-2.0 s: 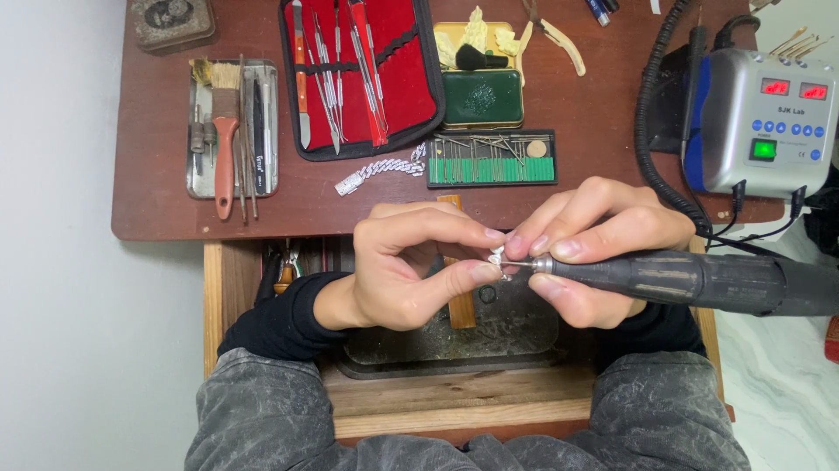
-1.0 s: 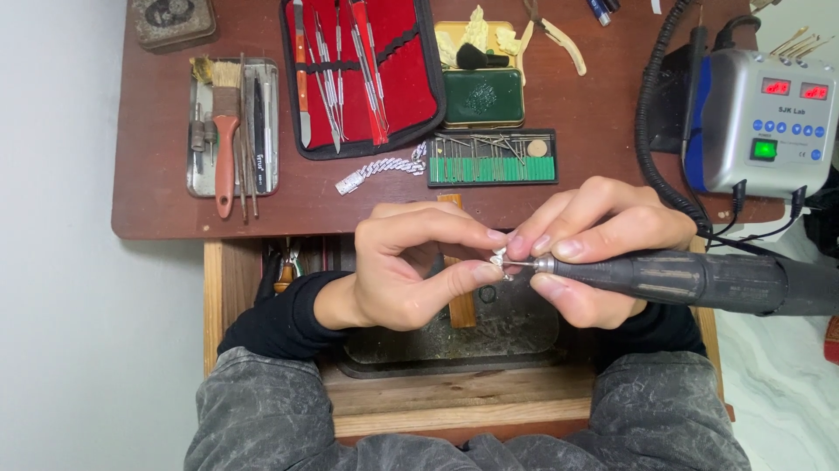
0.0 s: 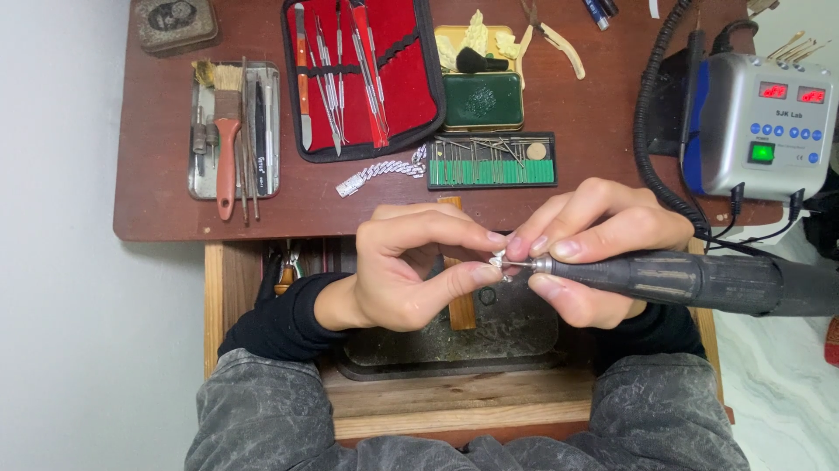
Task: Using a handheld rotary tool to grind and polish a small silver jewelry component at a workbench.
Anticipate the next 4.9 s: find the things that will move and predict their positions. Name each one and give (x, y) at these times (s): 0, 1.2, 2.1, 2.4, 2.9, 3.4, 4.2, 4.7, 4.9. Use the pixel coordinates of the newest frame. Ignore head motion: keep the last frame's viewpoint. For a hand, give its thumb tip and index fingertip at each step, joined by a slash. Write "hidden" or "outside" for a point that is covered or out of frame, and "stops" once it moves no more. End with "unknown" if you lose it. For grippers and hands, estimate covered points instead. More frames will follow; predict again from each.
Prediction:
left hand: (497, 272)/(494, 243) (505, 292)/(493, 259) (505, 288)/(494, 255) (504, 287)/(493, 253) stops

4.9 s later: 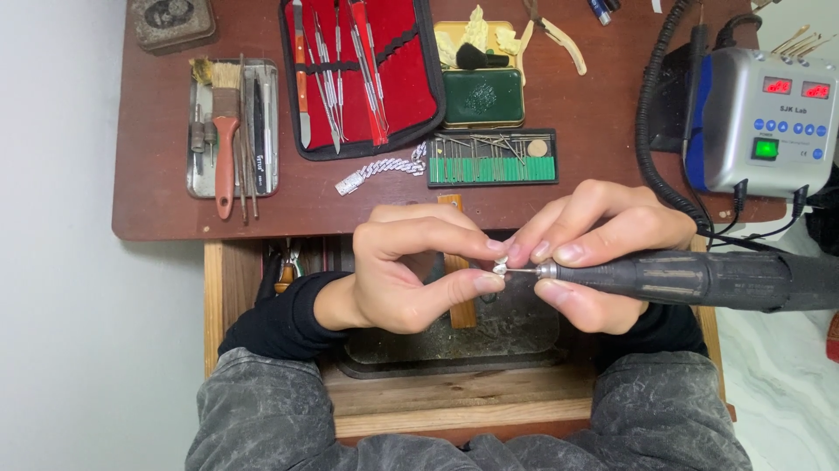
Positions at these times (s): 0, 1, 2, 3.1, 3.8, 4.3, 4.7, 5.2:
black rotary tool handpiece: (691, 277) (690, 282) (699, 287) (679, 326) (674, 347) (669, 352) stops
small silver jewelry piece: (501, 267) (500, 268) (498, 266) (474, 238) (476, 264) (477, 275) stops
left hand: (501, 280)/(496, 252) (498, 284)/(494, 251) (489, 278)/(488, 250) (460, 230)/(482, 226) (483, 288)/(454, 265) (477, 290)/(453, 278) stops
right hand: (544, 282)/(565, 260) (544, 284)/(567, 262) (558, 281)/(583, 259) (541, 292)/(581, 276) (527, 317)/(567, 294) (508, 320)/(555, 298) (505, 315)/(550, 298) (503, 312)/(549, 294)

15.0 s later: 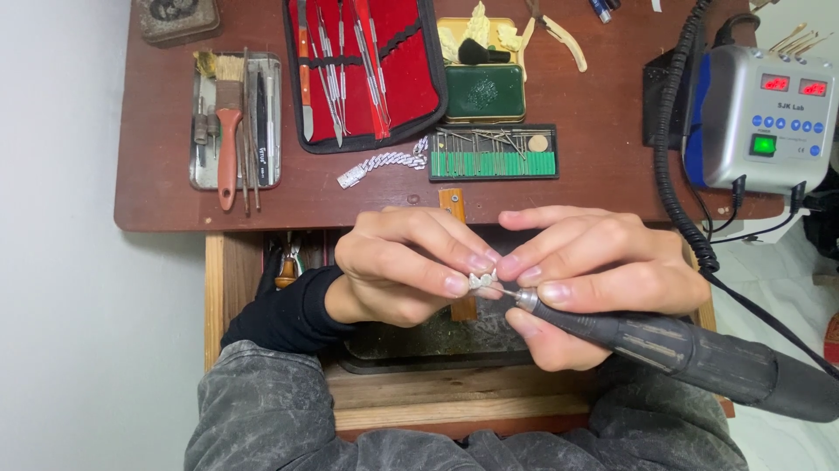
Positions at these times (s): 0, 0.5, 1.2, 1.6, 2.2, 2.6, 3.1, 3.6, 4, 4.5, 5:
black rotary tool handpiece: (675, 348) (678, 345) (679, 340) (681, 340) (683, 343) (685, 337) stops
right hand: (510, 318)/(551, 295) (510, 319)/(556, 295) (511, 311)/(554, 291) (516, 310)/(560, 293) (519, 307)/(560, 291) stops

